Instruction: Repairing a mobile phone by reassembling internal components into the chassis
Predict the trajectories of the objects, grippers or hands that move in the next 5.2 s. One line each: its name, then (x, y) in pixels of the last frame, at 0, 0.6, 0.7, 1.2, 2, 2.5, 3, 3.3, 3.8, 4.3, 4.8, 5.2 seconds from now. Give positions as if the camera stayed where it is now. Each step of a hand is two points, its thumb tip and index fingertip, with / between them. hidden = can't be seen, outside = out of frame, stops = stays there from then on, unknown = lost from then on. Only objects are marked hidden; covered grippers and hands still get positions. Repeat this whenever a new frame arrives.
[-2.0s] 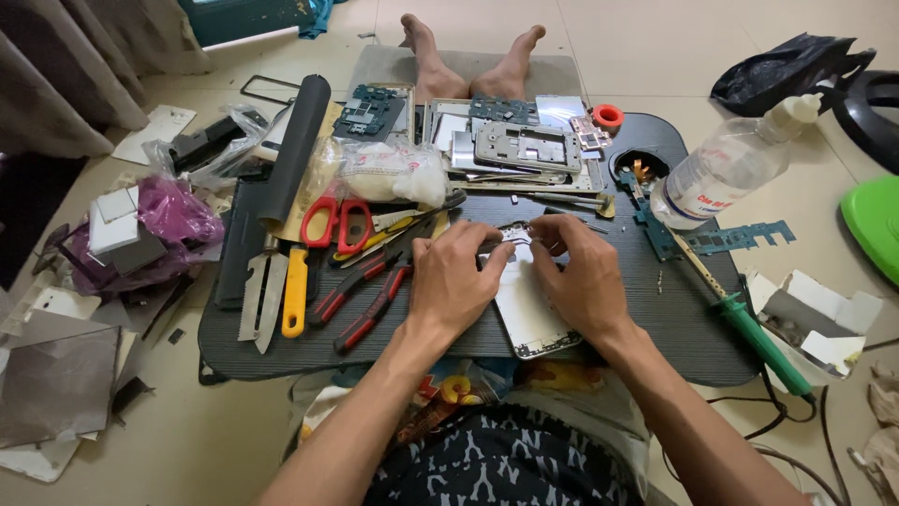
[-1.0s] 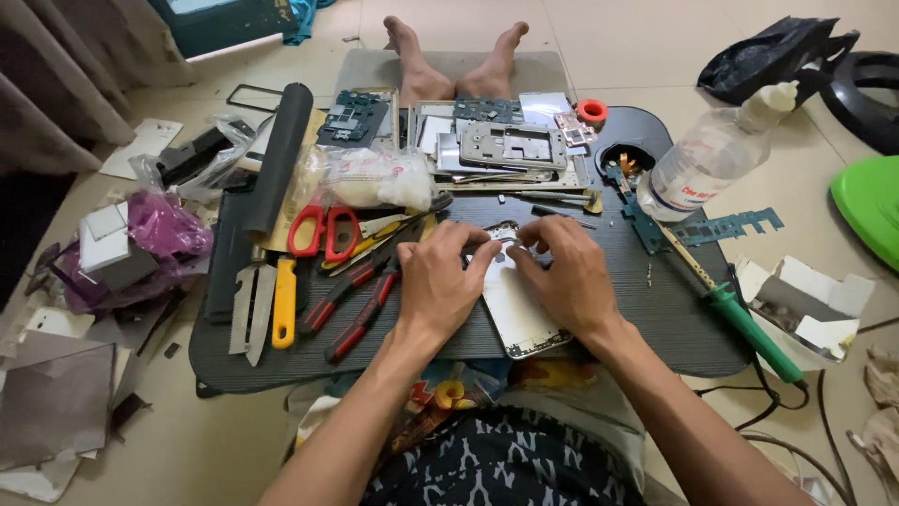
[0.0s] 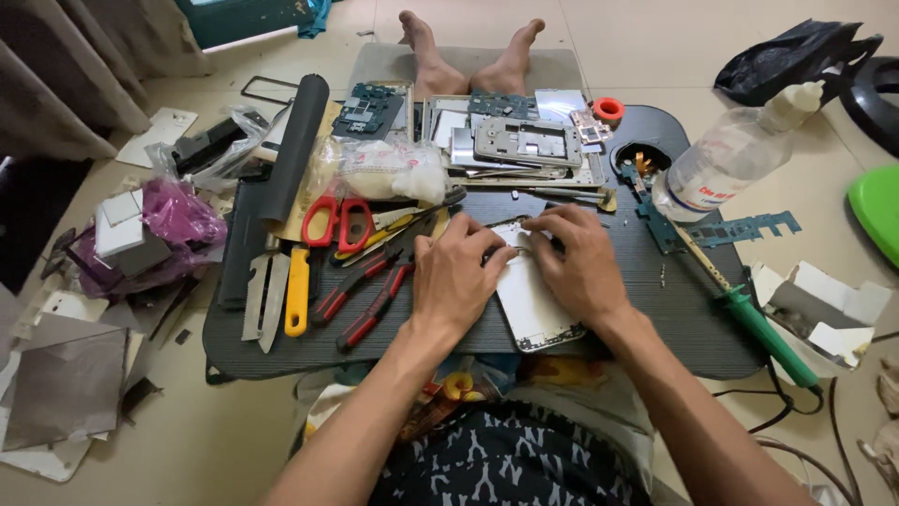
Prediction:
left hand: (516, 250)/(500, 249) (519, 252)/(502, 245) (524, 254)/(508, 247) (521, 250)/(504, 245) (523, 252)/(504, 246) (521, 258)/(505, 252) (533, 270)/(519, 264) (529, 260)/(517, 261) (525, 239)/(508, 236) (519, 238)/(511, 231) stops
right hand: (535, 236)/(523, 227) (543, 234)/(533, 213) (540, 231)/(539, 219) (543, 225)/(543, 220) (551, 223)/(553, 217) (545, 222)/(555, 220) (540, 227)/(545, 216) (538, 228)/(544, 220) (541, 243)/(544, 232) (536, 239)/(541, 232) (535, 238)/(542, 237) (531, 249)/(535, 214)

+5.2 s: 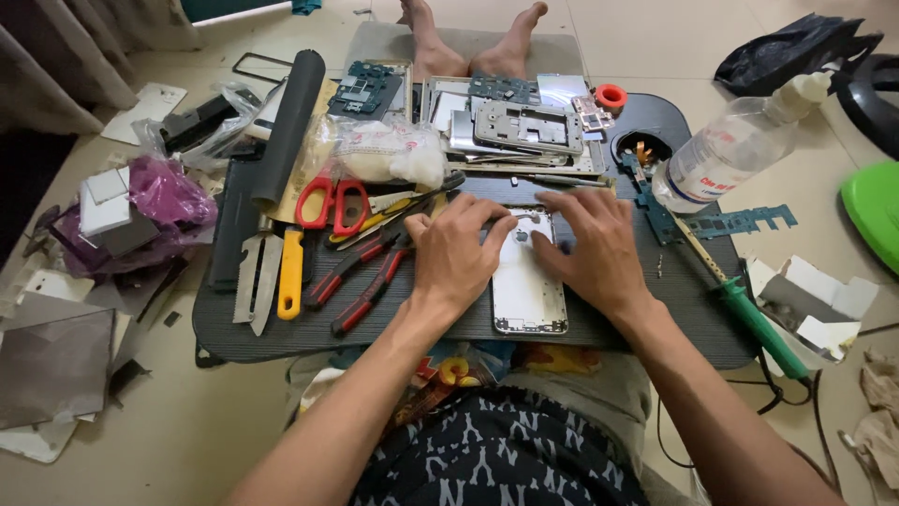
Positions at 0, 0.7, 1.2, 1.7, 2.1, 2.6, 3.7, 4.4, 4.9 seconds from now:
thin metal strip: (520, 218) (533, 232) (531, 234) (529, 235) (527, 237) hidden (534, 234) (532, 233) (531, 244)
left hand: (514, 218)/(509, 216) (527, 233)/(520, 231) (537, 249)/(527, 248) (527, 236)/(519, 238) (522, 230)/(512, 235) (542, 257)/(531, 260) (532, 237)/(517, 235) (530, 237)/(516, 234) (526, 245)/(518, 243)
right hand: (532, 233)/(537, 196) (546, 214)/(545, 202) (545, 210)/(545, 200) (545, 210)/(541, 203) (548, 209)/(542, 202) (544, 214)/(541, 204) (545, 244)/(543, 233) (541, 242)/(543, 233) (551, 206)/(552, 181)

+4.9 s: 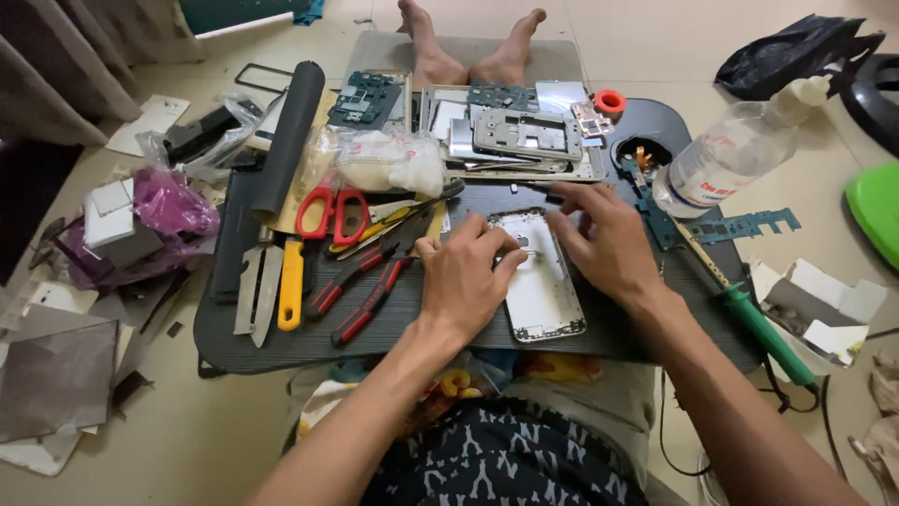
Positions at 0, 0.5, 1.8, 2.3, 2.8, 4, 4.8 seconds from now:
left hand: (524, 254)/(516, 251) (529, 256)/(519, 254) (545, 271)/(529, 270) (548, 274)/(532, 268) (550, 272)/(533, 271) (526, 255)/(515, 257) (525, 254)/(512, 255)
right hand: (548, 215)/(549, 190) (535, 222)/(534, 205) (536, 218)/(536, 209) (538, 216)/(536, 207) (537, 218)/(535, 209) (535, 265)/(542, 255) (533, 266)/(538, 239)

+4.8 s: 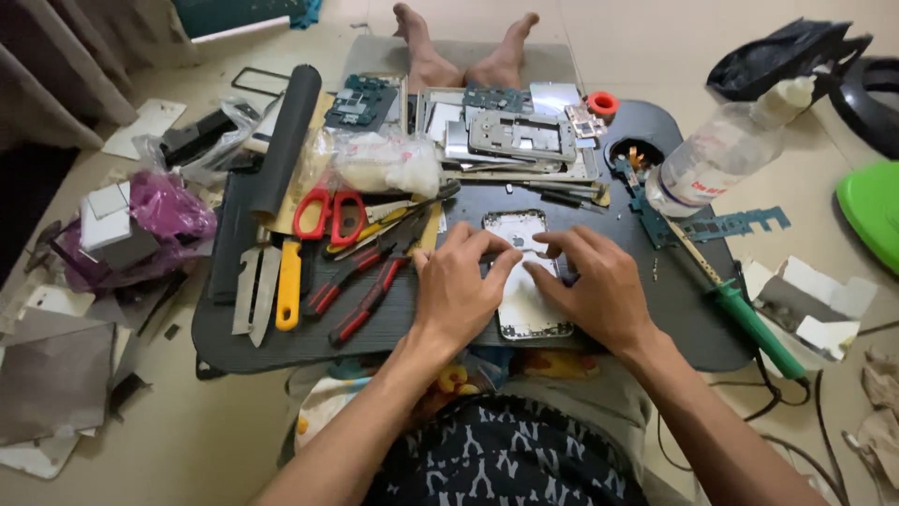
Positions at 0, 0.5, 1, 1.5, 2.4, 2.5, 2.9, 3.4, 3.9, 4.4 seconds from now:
right hand: (530, 266)/(535, 239) (533, 258)/(536, 250) (541, 254)/(538, 244) (542, 252)/(541, 243) (538, 252)/(539, 244) (537, 254)/(541, 248) (536, 260)/(542, 250) (547, 244)/(542, 224) (558, 242)/(549, 215) (537, 252)/(541, 243)

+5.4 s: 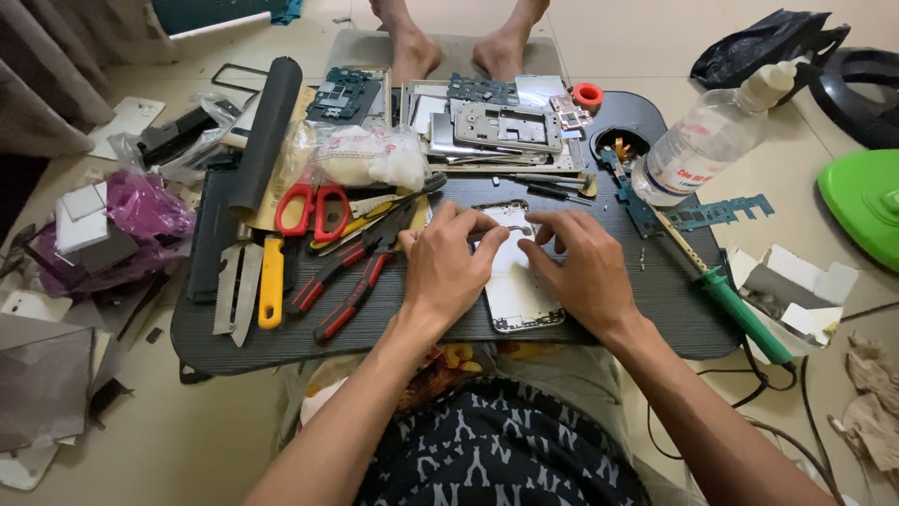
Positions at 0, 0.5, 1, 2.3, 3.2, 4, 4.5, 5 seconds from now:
left hand: (507, 229)/(496, 230) (507, 230)/(495, 229) (507, 232)/(497, 232) (515, 240)/(505, 239) (521, 241)/(507, 244) (508, 227)/(497, 224) (508, 233)/(500, 234) (517, 238)/(504, 241)
right hand: (523, 242)/(525, 220) (526, 238)/(530, 232) (524, 239)/(528, 231) (532, 222)/(523, 205) (537, 220)/(527, 210) (526, 231)/(529, 224) (539, 221)/(532, 205) (536, 221)/(524, 209)

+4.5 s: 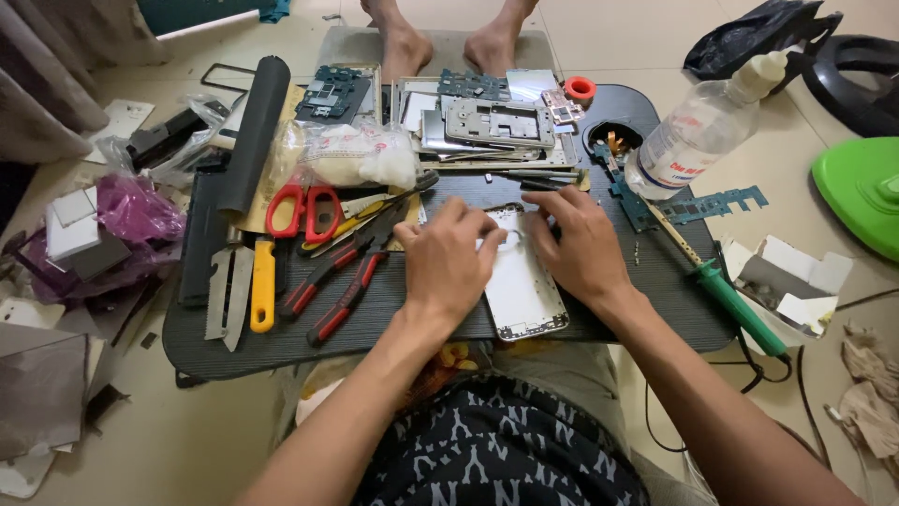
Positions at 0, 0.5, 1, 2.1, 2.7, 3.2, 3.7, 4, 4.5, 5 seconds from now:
right hand: (533, 217)/(525, 201) (529, 217)/(518, 205) (538, 214)/(517, 204) (530, 248)/(513, 223) (556, 224)/(549, 214) (546, 239)/(537, 229) (531, 252)/(533, 241) (524, 249)/(532, 240) (548, 268)/(549, 252) (547, 258)/(542, 241)

